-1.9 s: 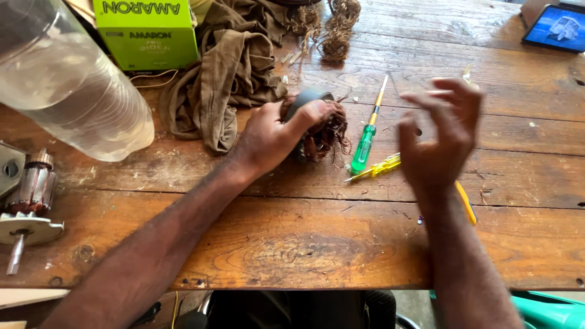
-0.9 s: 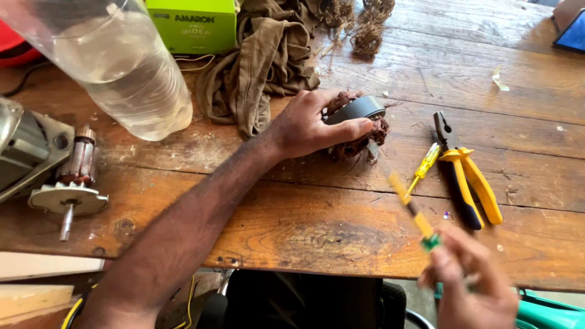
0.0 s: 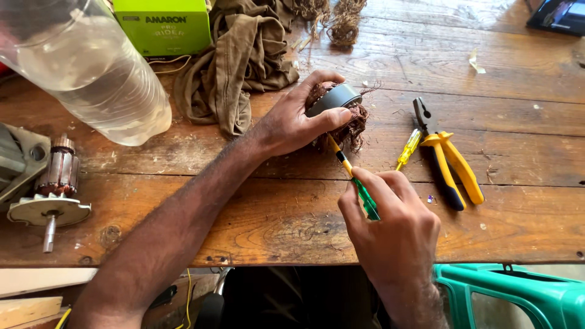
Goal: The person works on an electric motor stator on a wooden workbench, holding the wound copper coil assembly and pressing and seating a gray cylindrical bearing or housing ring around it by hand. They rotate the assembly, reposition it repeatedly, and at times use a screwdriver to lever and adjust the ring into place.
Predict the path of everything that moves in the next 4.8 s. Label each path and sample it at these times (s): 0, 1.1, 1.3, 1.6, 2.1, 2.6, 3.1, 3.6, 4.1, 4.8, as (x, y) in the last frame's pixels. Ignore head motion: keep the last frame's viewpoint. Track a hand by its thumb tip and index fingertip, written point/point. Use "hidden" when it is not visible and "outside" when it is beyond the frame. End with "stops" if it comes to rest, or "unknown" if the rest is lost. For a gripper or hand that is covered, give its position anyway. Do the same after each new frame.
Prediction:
gray motor stator with copper windings: (335, 111) (338, 116) (336, 116) (334, 116) (333, 120) (337, 122) (339, 123) (339, 122) (327, 127) (329, 128)
green-handled screwdriver: (355, 178) (436, 193) (427, 163) (410, 124) stops
left hand: (345, 117)/(342, 80) (344, 122)/(336, 115) (342, 122)/(328, 130) (340, 124)/(334, 130) (347, 132)/(340, 129) (352, 138)/(333, 128) (353, 142)/(335, 140) (357, 135)/(338, 136) (316, 91)/(300, 120) (324, 129)/(342, 84)
right hand: (351, 185)/(356, 167) (443, 210)/(454, 192) (427, 179)/(434, 159) (342, 161)/(346, 146) (334, 146)/(337, 125) (331, 145)/(342, 128) (333, 154)/(342, 132) (338, 150)/(348, 138) (336, 147)/(341, 136) (335, 135)/(365, 106)

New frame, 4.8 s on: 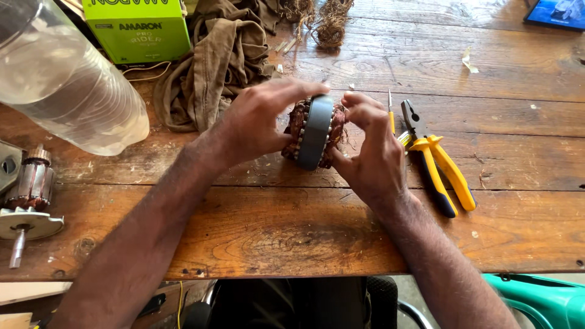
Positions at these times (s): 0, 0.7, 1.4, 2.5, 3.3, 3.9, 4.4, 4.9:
left hand: (312, 133)/(327, 87) (316, 131)/(328, 88) (318, 114)/(332, 90) (319, 123)/(332, 89) (309, 117)/(329, 82) (309, 111)/(324, 90) stops
right hand: (322, 140)/(352, 110) (325, 142)/(336, 88) (321, 145)/(339, 97) (320, 144)/(338, 100) (329, 144)/(337, 99) (327, 138)/(335, 95) stops

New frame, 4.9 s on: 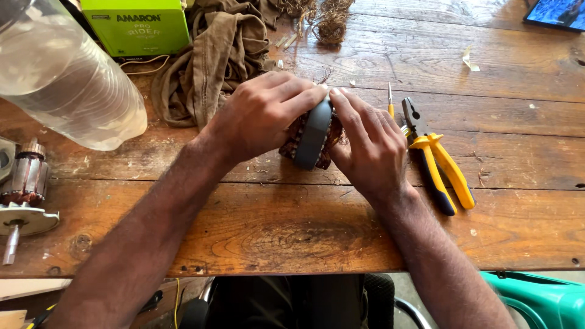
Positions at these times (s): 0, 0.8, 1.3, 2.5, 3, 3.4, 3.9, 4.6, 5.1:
gray motor stator with copper windings: (313, 133) (300, 133) (296, 124) (301, 123) (301, 123) (300, 124) (304, 129) stops
left hand: (309, 107)/(322, 91) (296, 100)/(312, 82) (296, 102)/(305, 79) (300, 102)/(304, 82) (299, 105)/(305, 82) (300, 99)/(305, 75) (300, 98)/(311, 78) (301, 106)/(326, 76) (304, 106)/(325, 79)
right hand: (329, 130)/(336, 90) (317, 122)/(322, 84) (312, 127)/(321, 88) (314, 127)/(330, 93) (313, 128)/(329, 93) (313, 127)/(329, 92) (312, 130)/(326, 82) (316, 133)/(329, 88) (322, 129)/(329, 85)

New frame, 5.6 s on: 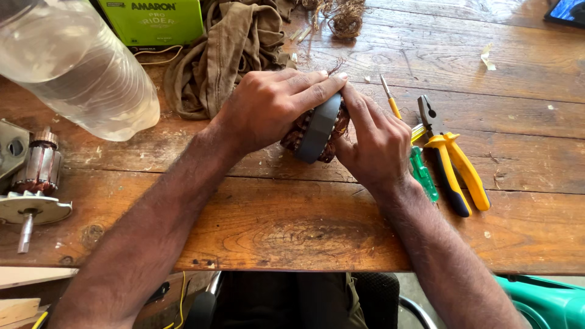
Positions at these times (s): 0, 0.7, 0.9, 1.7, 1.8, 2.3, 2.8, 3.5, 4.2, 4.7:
left hand: (320, 102)/(341, 76) (320, 100)/(339, 76) (319, 100)/(338, 75) (321, 101)/(340, 76) (321, 101)/(340, 76) (320, 101)/(339, 75) (320, 102)/(338, 76) (322, 101)/(340, 76) (311, 100)/(331, 71) (310, 98)/(328, 70)

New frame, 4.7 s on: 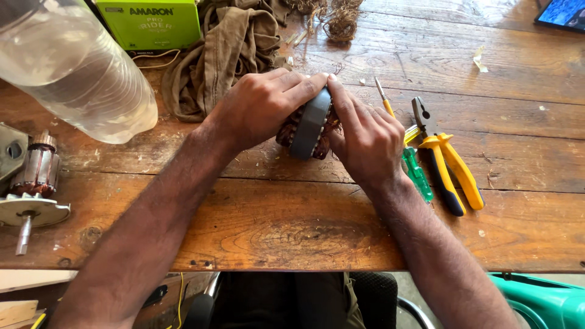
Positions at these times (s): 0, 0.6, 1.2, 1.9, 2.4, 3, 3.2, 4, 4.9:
left hand: (306, 100)/(324, 73) (292, 125)/(305, 93) (291, 122)/(297, 101) (288, 114)/(292, 112) (289, 113)/(288, 113) (289, 113)/(288, 112) (287, 115)/(286, 113) (289, 120)/(284, 115) (289, 120)/(284, 116)
right hand: (332, 124)/(335, 77) (325, 130)/(338, 90) stops

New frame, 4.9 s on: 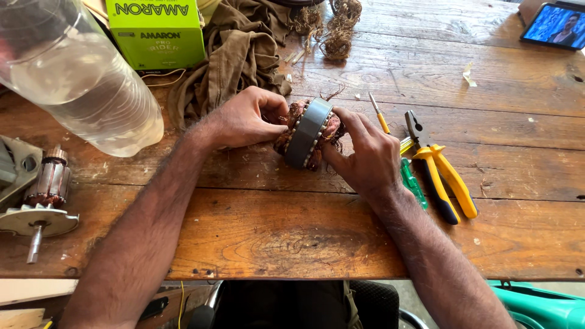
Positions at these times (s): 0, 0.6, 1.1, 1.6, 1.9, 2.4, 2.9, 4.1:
left hand: (289, 133)/(284, 129) (309, 120)/(296, 71) (301, 107)/(318, 86) (305, 114)/(324, 90) (308, 116)/(325, 90) (297, 125)/(298, 95) (278, 114)/(280, 123) (321, 172)/(313, 118)
right hand: (323, 142)/(336, 107) (321, 139)/(337, 102) (323, 141)/(336, 95) (326, 133)/(336, 101) (326, 129)/(336, 103) (320, 136)/(337, 110) (328, 132)/(343, 116) (325, 140)/(345, 122)

